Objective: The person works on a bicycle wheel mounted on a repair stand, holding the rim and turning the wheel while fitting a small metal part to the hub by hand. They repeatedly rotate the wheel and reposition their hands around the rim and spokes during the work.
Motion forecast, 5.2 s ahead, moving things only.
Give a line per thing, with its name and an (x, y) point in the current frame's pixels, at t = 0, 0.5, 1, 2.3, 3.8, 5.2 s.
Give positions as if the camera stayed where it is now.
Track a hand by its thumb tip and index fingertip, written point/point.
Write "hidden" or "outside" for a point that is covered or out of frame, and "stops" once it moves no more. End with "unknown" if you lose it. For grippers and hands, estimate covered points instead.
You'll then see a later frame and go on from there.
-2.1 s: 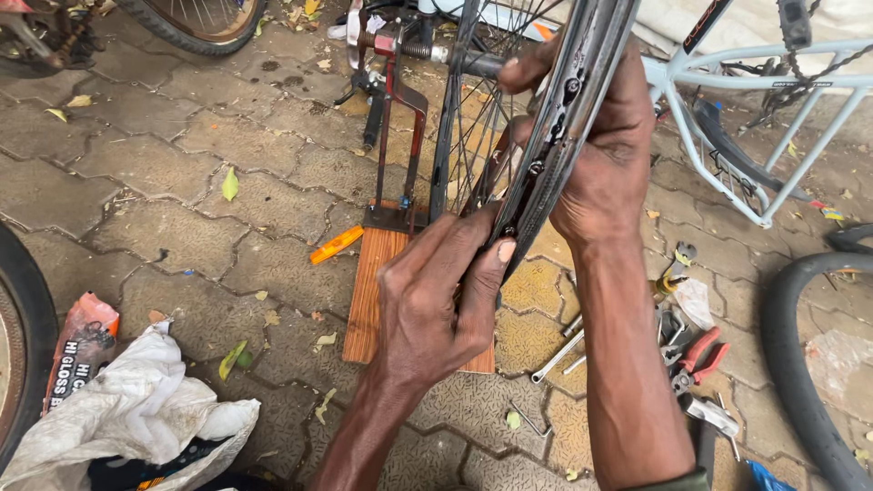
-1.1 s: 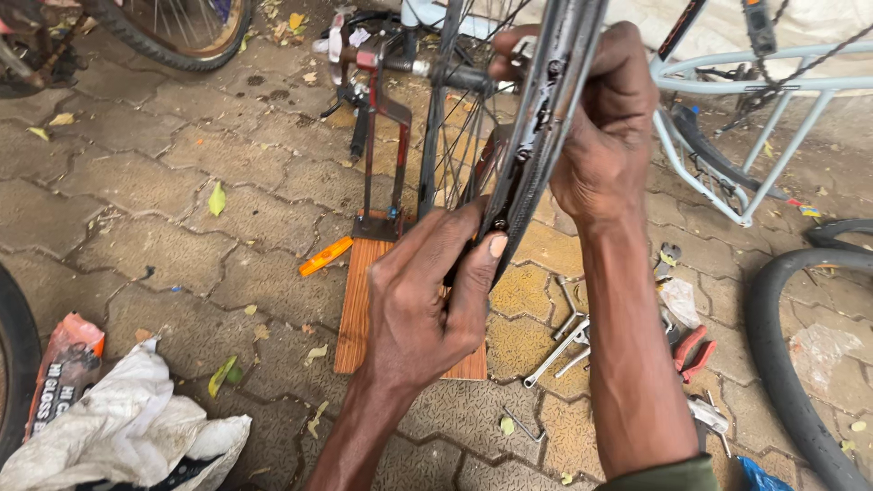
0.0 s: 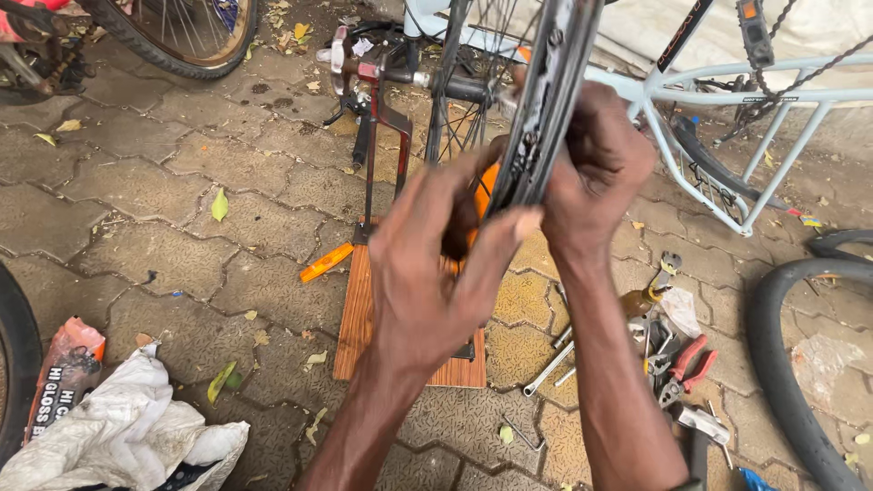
black bicycle wheel with orange reflector: (511, 109) (515, 118) (509, 130) (512, 129) (519, 120) (509, 128)
left hand: (504, 228)/(477, 170) (482, 260)/(478, 228) (489, 252)/(490, 226) (503, 236)/(481, 187) (507, 258)/(484, 187) (502, 242)/(480, 167)
right hand: (546, 105)/(546, 81) (549, 90)/(514, 79) (538, 112)/(557, 86) (568, 94)/(597, 87) (591, 164)/(602, 185) (547, 162)/(568, 160)

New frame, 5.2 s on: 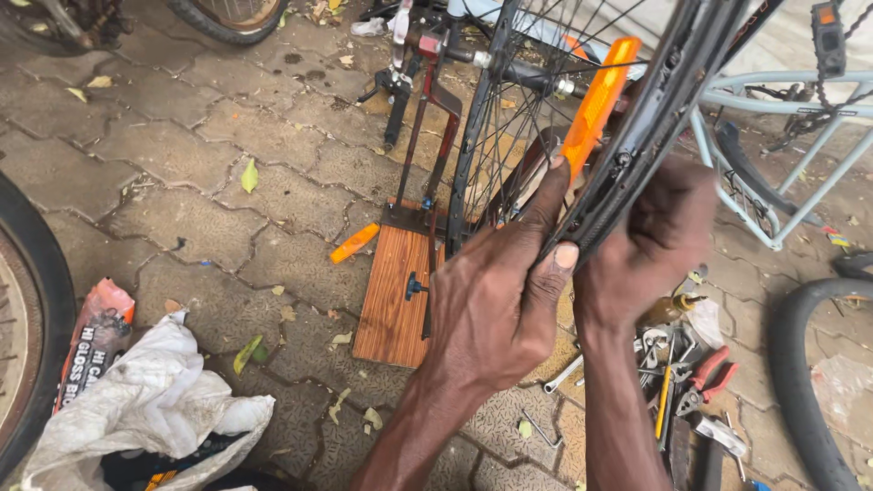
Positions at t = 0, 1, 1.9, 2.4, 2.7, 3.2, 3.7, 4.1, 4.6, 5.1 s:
black bicycle wheel with orange reflector: (580, 123) (569, 103) (581, 101) (568, 96) (572, 86) (580, 98) (585, 102) (588, 99) (571, 104) (584, 101)
round silver spoke wrench: hidden (618, 163) (642, 136) (656, 119) (594, 138) (641, 128) (617, 130) (625, 138) (567, 76) (568, 97)
left hand: (567, 242)/(547, 161) (525, 230)/(509, 159) (546, 225)/(527, 147) (530, 224)/(509, 149) (524, 233)/(502, 159) (537, 227)/(517, 149) (538, 233)/(520, 154) (554, 213)/(528, 137) (548, 199)/(525, 126) (561, 204)/(533, 123)
right hand: (612, 161)/(634, 161) (581, 187)/(663, 158) (595, 145)/(603, 103) (665, 151)/(682, 116) (589, 157)/(626, 134) (671, 126)/(692, 121) (618, 158)/(625, 143) (599, 171)/(630, 159) (602, 92)/(588, 55) (636, 96)/(618, 82)

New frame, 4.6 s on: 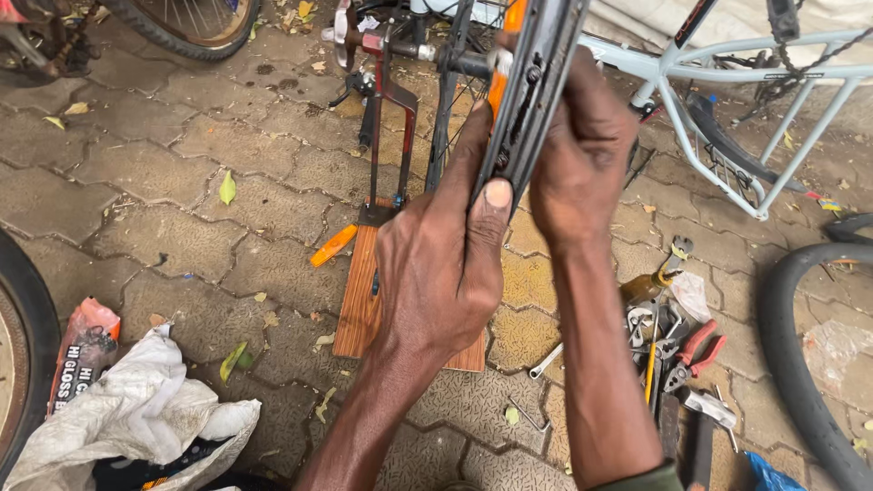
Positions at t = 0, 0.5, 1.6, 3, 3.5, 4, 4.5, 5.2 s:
black bicycle wheel with orange reflector: (507, 89) (512, 84) (513, 84) (510, 94) (522, 78) (512, 87) (513, 101) (519, 92)
round silver spoke wrench: (502, 61) (498, 81) (502, 72) hidden hidden (503, 75) hidden hidden
left hand: (490, 184)/(470, 114) (497, 187)/(470, 110) (490, 189)/(465, 118) (496, 208)/(461, 138) (508, 187)/(458, 123) (484, 223)/(477, 224) (486, 215)/(481, 217) (495, 216)/(471, 228)
right hand: (537, 74)/(520, 39) (560, 75)/(545, 63) (548, 107)/(554, 67) (522, 129)/(562, 117) (559, 111)/(585, 94) (549, 98)/(521, 55) (543, 85)/(548, 49) (497, 32)/(558, 79)

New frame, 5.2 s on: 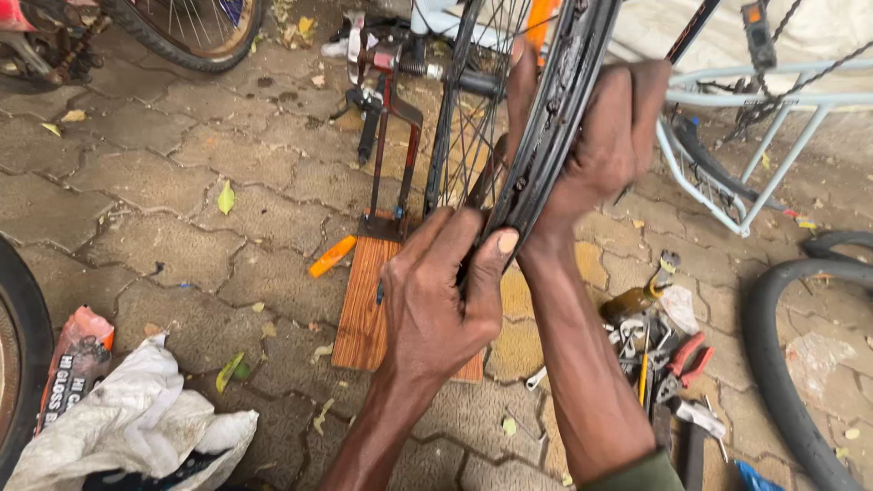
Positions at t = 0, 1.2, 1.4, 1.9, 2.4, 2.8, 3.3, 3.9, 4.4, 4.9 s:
black bicycle wheel with orange reflector: (525, 112) (511, 176) (511, 177) (515, 194) (524, 186) (523, 186) (524, 185) (529, 183) (525, 209) (526, 178)
round silver spoke wrench: hidden (583, 229) (554, 294) (515, 337) (509, 343) (506, 347) (503, 351) (499, 358) stops
left hand: (500, 229)/(477, 240) (449, 266)/(451, 277) (395, 231)/(408, 243) (499, 253)/(465, 232) (547, 219)/(484, 220) (545, 224)/(484, 228) (544, 228)/(489, 231) (532, 231)/(483, 246) (569, 198)/(513, 209) (533, 208)/(508, 217)
right hand: (505, 56)/(561, 101) (559, 241)/(580, 238) (538, 307)/(553, 306) (505, 350)/(519, 351) (497, 356)/(512, 356) (495, 361)/(507, 360) (492, 366)/(505, 367) stops

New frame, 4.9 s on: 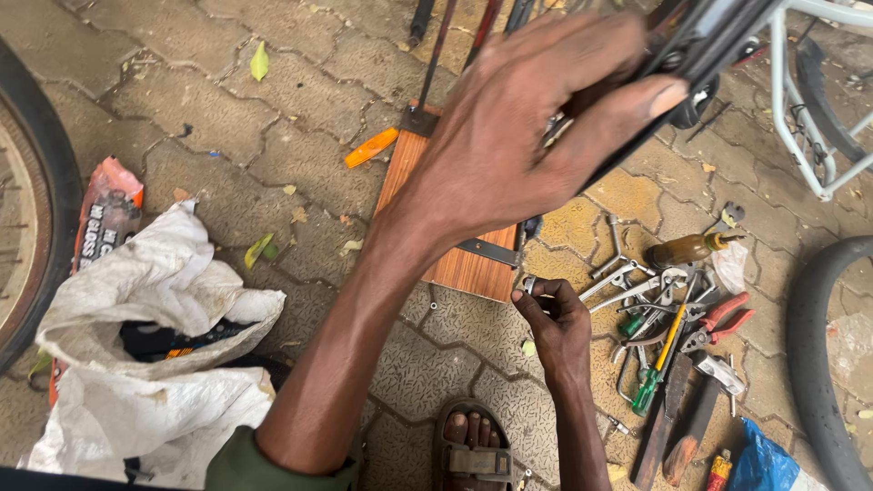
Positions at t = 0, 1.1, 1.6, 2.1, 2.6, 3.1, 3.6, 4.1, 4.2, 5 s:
black bicycle wheel with orange reflector: (662, 57) (550, 79) (618, 5) outside outside outside outside outside outside outside
round silver spoke wrench: (528, 284) (541, 167) outside outside outside outside outside outside outside outside
left hand: (666, 98)/(613, 113) (478, 221)/(472, 197) (529, 168)/(530, 123) (568, 151)/(570, 92) (573, 146)/(580, 96) (578, 154)/(585, 92) (577, 145)/(578, 87) (609, 113)/(610, 59) (614, 112)/(612, 65) (611, 122)/(609, 65)
right hand: (515, 296)/(528, 297) (521, 186)/(538, 143) outside outside outside outside outside outside outside outside

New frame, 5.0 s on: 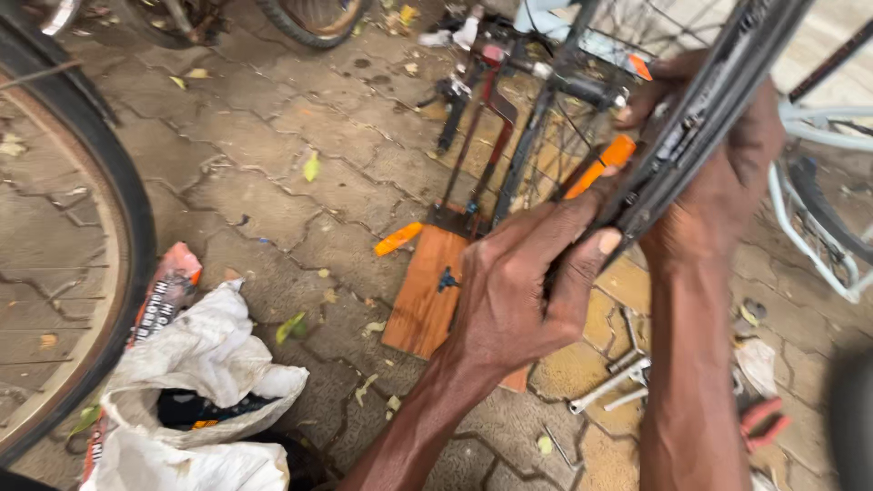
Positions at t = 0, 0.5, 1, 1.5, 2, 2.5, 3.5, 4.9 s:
round silver spoke wrench: (659, 91) (649, 111) (642, 125) (636, 137) hidden hidden hidden (631, 143)
left hand: (600, 236)/(596, 190) (593, 231)/(589, 185) (613, 217)/(606, 166) (589, 249)/(586, 194) (594, 246)/(556, 200) (596, 242)/(552, 201) (583, 249)/(579, 185) (602, 229)/(596, 162)
right hand: (706, 92)/(676, 94) (619, 114)/(705, 102) (650, 109)/(682, 96) (637, 155)/(657, 133) (659, 136)/(660, 120) (609, 101)/(670, 106) (638, 157)/(679, 146) (598, 145)/(651, 165)

